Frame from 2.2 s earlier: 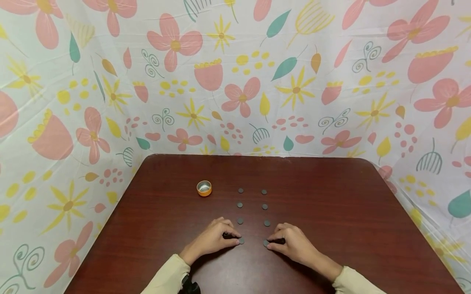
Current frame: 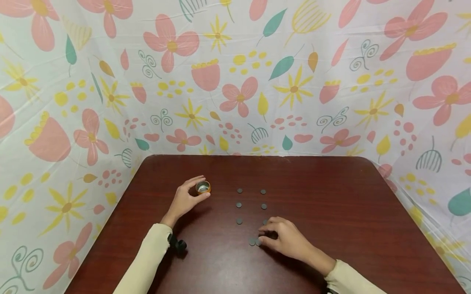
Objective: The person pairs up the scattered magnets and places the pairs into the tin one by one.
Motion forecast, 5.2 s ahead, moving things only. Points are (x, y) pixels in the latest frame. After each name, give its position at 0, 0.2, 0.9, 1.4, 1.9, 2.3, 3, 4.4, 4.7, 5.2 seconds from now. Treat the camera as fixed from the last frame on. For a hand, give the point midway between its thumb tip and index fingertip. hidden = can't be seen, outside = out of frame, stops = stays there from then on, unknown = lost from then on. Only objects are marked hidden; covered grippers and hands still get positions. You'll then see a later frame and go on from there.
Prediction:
dark gray disc magnet: (252, 243) (252, 243) (253, 243) (251, 244) (253, 243) (255, 241) (246, 219) (203, 188) hidden hidden
dark gray disc magnet: (258, 243) (257, 241) (256, 241) (254, 240) (255, 239) (255, 238) (246, 218) (204, 186) hidden hidden
right hand: (266, 236) (265, 236) (259, 244) (259, 242) (261, 241) (262, 241) (254, 220) (213, 186) (213, 187) (217, 185)

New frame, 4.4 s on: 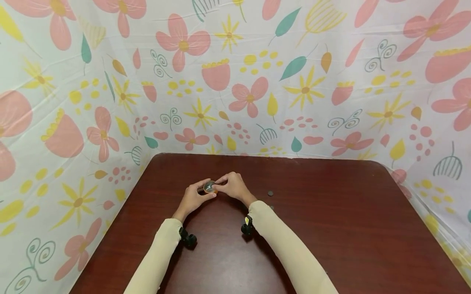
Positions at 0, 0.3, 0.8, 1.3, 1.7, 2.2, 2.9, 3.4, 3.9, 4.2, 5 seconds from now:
dark gray disc magnet: hidden hidden hidden (273, 225) (273, 225) (273, 225) (272, 224) (270, 224) (261, 224) stops
left hand: (221, 186) (221, 186) (220, 186) (217, 183) (223, 185) (245, 210) (252, 223) (254, 223) (261, 224) (262, 224) (231, 192)
right hand: (221, 186) (221, 187) (224, 185) (249, 184) (275, 195) (286, 213) (280, 226) (277, 226) (269, 225) (268, 225) (272, 217)

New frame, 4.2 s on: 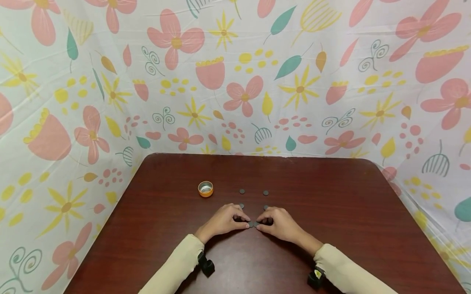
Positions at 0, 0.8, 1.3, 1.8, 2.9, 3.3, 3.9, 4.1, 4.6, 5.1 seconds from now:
dark gray disc magnet: (251, 224) (250, 225) (250, 225) (251, 225) (253, 224) (252, 219) (237, 198) (228, 192) (209, 187) (206, 189)
dark gray disc magnet: (255, 224) (257, 224) (255, 224) (254, 223) (254, 221) (252, 217) (236, 196) (228, 190) (210, 185) (207, 187)
left hand: (258, 224) (227, 192) (215, 186) stops
right hand: (264, 225) (268, 217) (259, 220) (257, 226) (259, 223) (259, 219) (243, 198) (234, 192) (219, 186) (216, 187)

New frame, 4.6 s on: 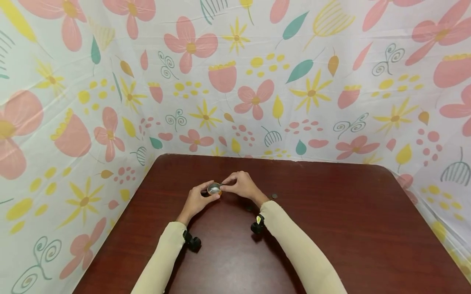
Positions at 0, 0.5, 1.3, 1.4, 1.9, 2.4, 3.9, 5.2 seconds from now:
dark gray disc magnet: (249, 208) (249, 208) (249, 208) (249, 208) (249, 208) (249, 208) (258, 209) (259, 210)
dark gray disc magnet: (275, 211) (275, 211) (275, 211) (275, 211) (275, 211) (275, 211) (267, 209) (264, 210)
left hand: (224, 188) (224, 188) (222, 186) (221, 185) (244, 187) (258, 205) (266, 209) (239, 184)
right hand: (228, 187) (225, 188) (249, 180) (255, 182) (278, 195) (286, 206) (274, 211) (268, 206)

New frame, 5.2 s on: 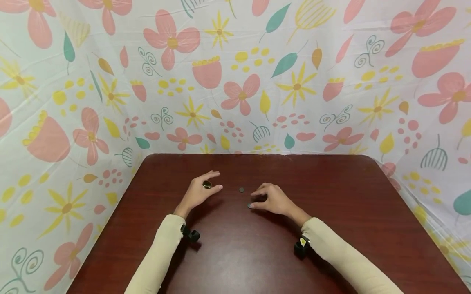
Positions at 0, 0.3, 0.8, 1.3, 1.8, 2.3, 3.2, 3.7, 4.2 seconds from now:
left hand: (229, 181) (217, 183) (214, 186) stops

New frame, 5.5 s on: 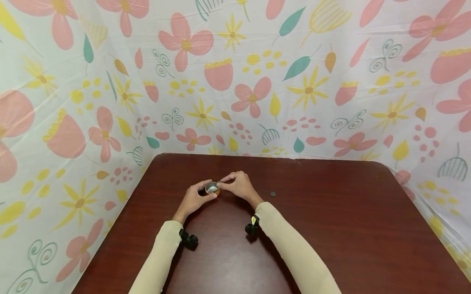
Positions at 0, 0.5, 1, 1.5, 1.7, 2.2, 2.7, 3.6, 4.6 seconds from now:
dark gray disc magnet: (273, 194) (273, 194) (273, 194) (273, 194) (273, 194) (273, 194) (273, 194) (271, 193) (261, 192)
left hand: (221, 188) (221, 187) (222, 187) (220, 184) (221, 180) (247, 180) (257, 190) (258, 192) (264, 193)
right hand: (225, 184) (220, 188) (223, 185) (247, 180) (263, 178) (286, 185) (283, 193) (279, 194) (270, 193)

